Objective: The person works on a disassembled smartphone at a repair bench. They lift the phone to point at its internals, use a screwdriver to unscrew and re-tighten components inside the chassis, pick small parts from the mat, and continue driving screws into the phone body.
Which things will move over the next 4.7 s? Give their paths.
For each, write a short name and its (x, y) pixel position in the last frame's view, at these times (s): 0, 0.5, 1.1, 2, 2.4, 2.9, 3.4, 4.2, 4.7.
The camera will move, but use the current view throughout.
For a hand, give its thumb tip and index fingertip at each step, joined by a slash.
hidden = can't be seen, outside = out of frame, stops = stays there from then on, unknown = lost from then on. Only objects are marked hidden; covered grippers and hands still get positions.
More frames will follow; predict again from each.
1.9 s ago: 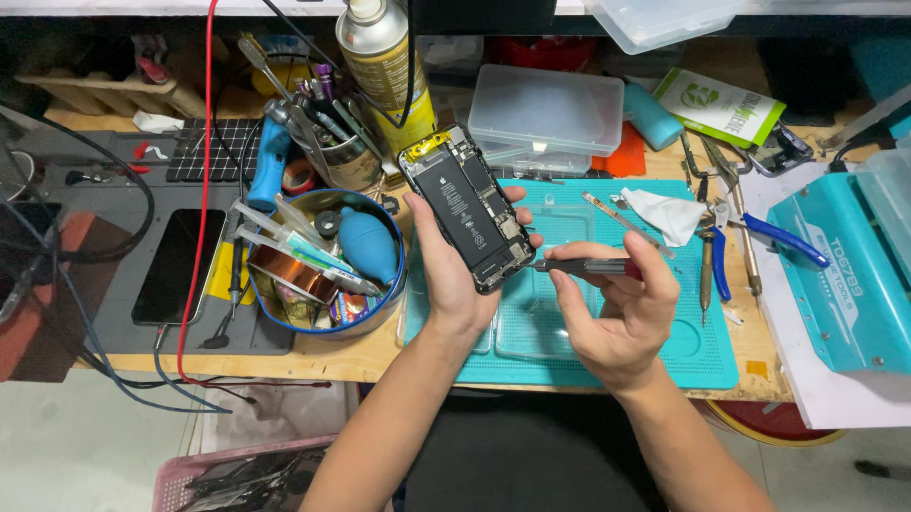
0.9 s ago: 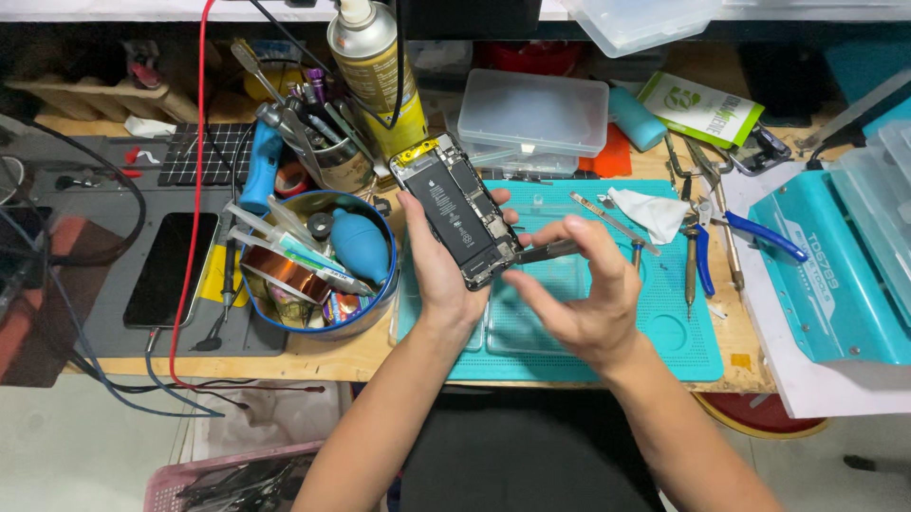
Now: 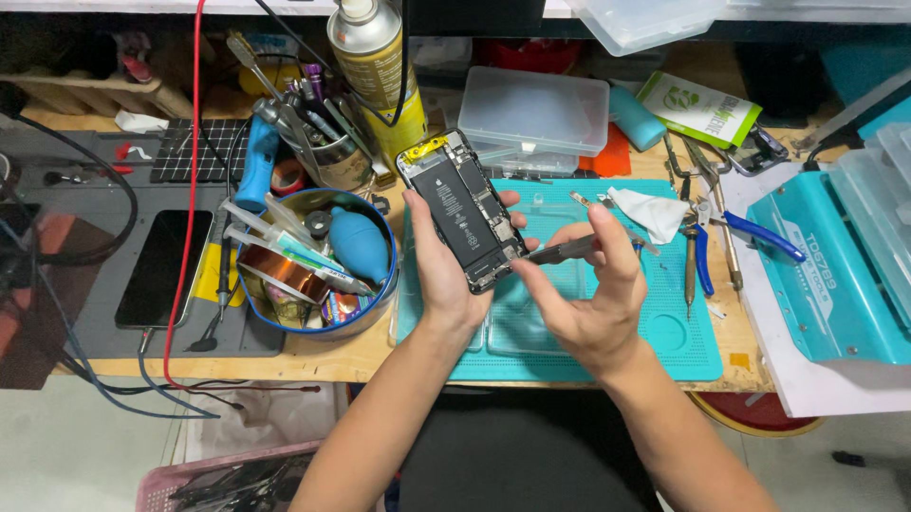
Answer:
opened smartphone: (461, 210) (459, 211) (460, 211) (511, 244) (511, 261) (501, 261) (501, 259) (519, 271) (519, 271)
red-capped grey screwdriver: (565, 250) (563, 249) (562, 243) (585, 234) stops
bronze screwdriver: (690, 270) (690, 270) (690, 270) hidden hidden hidden (621, 245) stops
left hand: (402, 196)/(483, 178) (402, 197)/(481, 180) (411, 203)/(484, 182) (508, 258)/(520, 242) (490, 269)/(530, 269) (464, 281)/(514, 298) (530, 308)/(542, 223) (567, 324)/(562, 237) (572, 319)/(563, 242)
right hand: (523, 265)/(592, 210) (522, 269)/(588, 208) (534, 262)/(619, 197) (620, 237)/(630, 232) (644, 252)/(663, 252) (671, 245)/(689, 251) (623, 224)/(620, 227) (605, 258)/(626, 203) (599, 258)/(619, 206)

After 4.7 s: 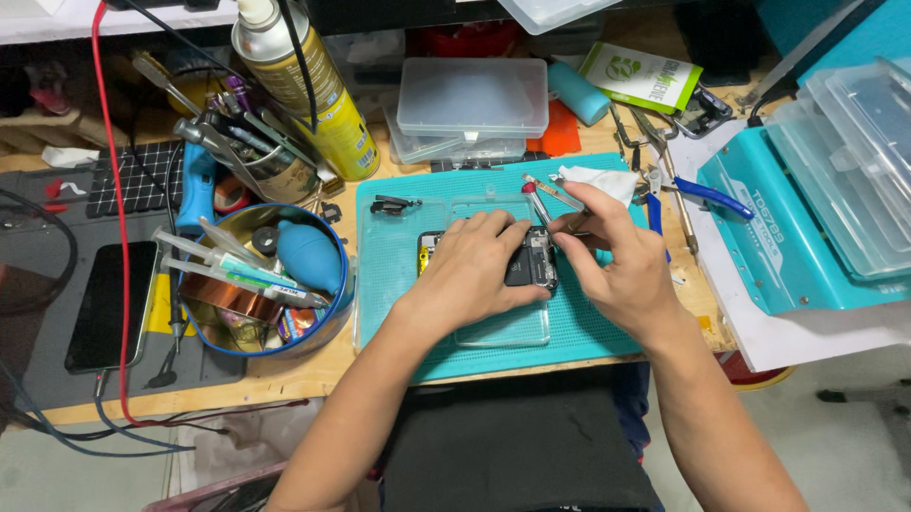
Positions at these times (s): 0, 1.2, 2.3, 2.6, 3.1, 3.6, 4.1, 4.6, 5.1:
left hand: (542, 301)/(525, 225) (542, 298)/(525, 224) (542, 301)/(527, 224) (554, 273)/(549, 233) (553, 291)/(535, 223) stops
right hand: (559, 238)/(571, 184) (552, 231)/(569, 170) (553, 236)/(570, 164) (562, 227)/(585, 163) (562, 231)/(573, 170) (562, 238)/(564, 175) (563, 238)/(576, 178) (558, 236)/(566, 171) (555, 235)/(564, 170)

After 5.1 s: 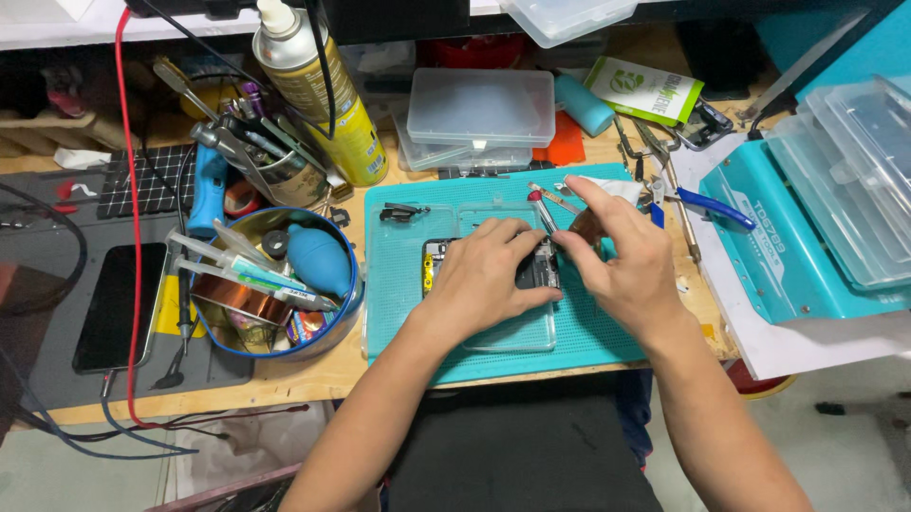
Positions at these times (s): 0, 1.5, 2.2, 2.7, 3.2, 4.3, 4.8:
bronze screwdriver: (581, 226) (585, 227) (575, 230) (564, 236) (577, 228) (563, 253) (506, 269)
left hand: (555, 299)/(542, 234) (550, 306)/(534, 230) (552, 306)/(535, 230) (551, 305)/(537, 231) (550, 306)/(536, 231) (527, 304)/(516, 246) (487, 294)/(469, 280)
right hand: (560, 242)/(570, 179) (571, 248)/(588, 178) (559, 252)/(567, 186) (568, 249)/(552, 199) (558, 239)/(561, 189) (551, 271)/(581, 205) (499, 273)/(508, 222)

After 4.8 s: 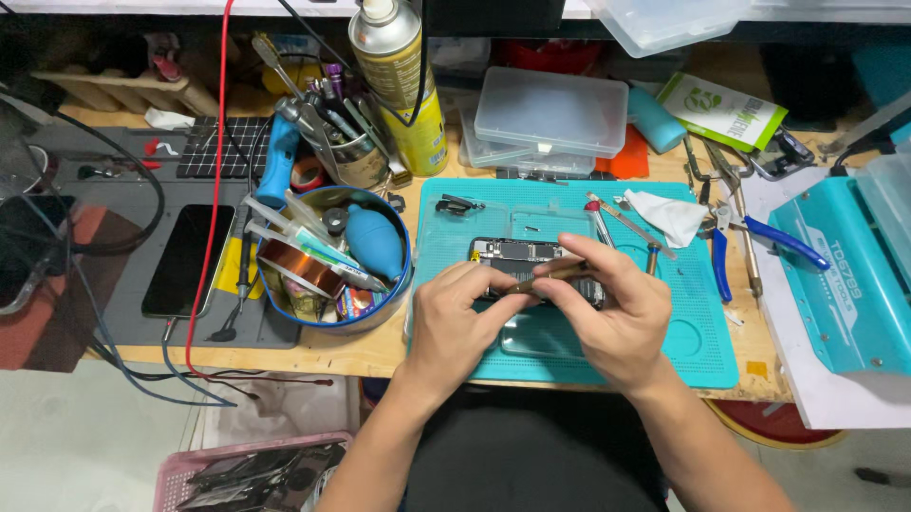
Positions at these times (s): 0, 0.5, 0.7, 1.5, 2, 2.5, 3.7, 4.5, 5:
bronze screwdriver: (552, 276) (545, 265) (576, 255) (634, 280) (621, 270) (627, 274) (626, 265) (631, 267) (673, 236)
left hand: (529, 298)/(513, 282) (531, 291)/(508, 283) (555, 283)/(521, 277) (572, 322)/(578, 226) (578, 324)/(587, 290) (588, 304)/(589, 292) (590, 303)/(592, 286) (590, 300)/(588, 290) (595, 306)/(588, 273)
right hand: (544, 280)/(562, 229) (540, 280)/(558, 218) (563, 272)/(597, 202) (616, 291)/(629, 235) (603, 292)/(616, 234) (600, 283)/(617, 230) (607, 279)/(624, 228) (612, 278)/(633, 228) (658, 252)/(695, 189)

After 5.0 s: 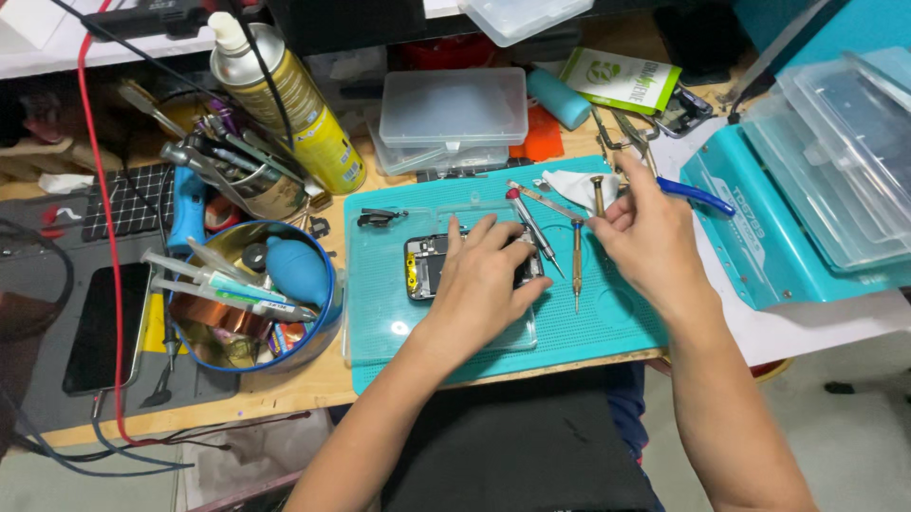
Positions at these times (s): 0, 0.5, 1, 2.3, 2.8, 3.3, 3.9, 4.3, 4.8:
opened smartphone: (473, 265) (478, 257) (496, 250) stops
bronze screwdriver: (599, 206) (604, 217) (609, 228) stops
metal cup of tools: (268, 189) (268, 189) (268, 189) (268, 189) (268, 189) (268, 189) (268, 186) (274, 181) (286, 179)
left hand: (542, 288)/(529, 257) (509, 264)/(488, 234) (242, 168)/(212, 134) (252, 178)/(256, 152) (259, 167)/(248, 141) (232, 137)/(227, 120) (202, 118)/(201, 111) (209, 137)/(203, 121) (270, 163)/(258, 133)
right hand: (592, 223)/(613, 157) (513, 221)/(510, 193) (301, 208)/(270, 155) (351, 209)/(339, 197) (348, 213)/(329, 187) (331, 202)/(308, 135) (317, 188)/(293, 155) (331, 209)/(329, 204) (340, 225)/(323, 211)

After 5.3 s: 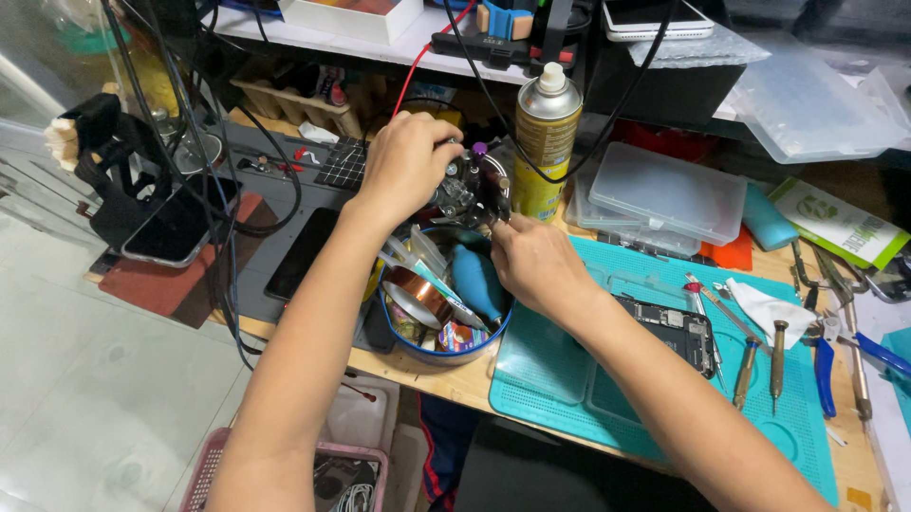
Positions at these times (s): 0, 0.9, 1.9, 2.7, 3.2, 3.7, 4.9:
opened smartphone: (645, 334) (645, 334) (619, 332) stops
brass screwdriver: hidden (490, 172) (741, 339) (729, 351) (727, 353) (726, 346) (736, 352)
left hand: (460, 147)/(457, 135) (428, 141)/(441, 118) (667, 389)/(685, 304) (671, 392)/(680, 301) (672, 393)/(680, 301) (674, 390)/(682, 302) (677, 390)/(687, 305)
right hand: (496, 245)/(504, 244) (553, 245)/(554, 218) (713, 353)/(763, 303) (704, 361)/(743, 309) (701, 357)/(734, 316) (698, 360)/(723, 310) (708, 362)/(751, 311)

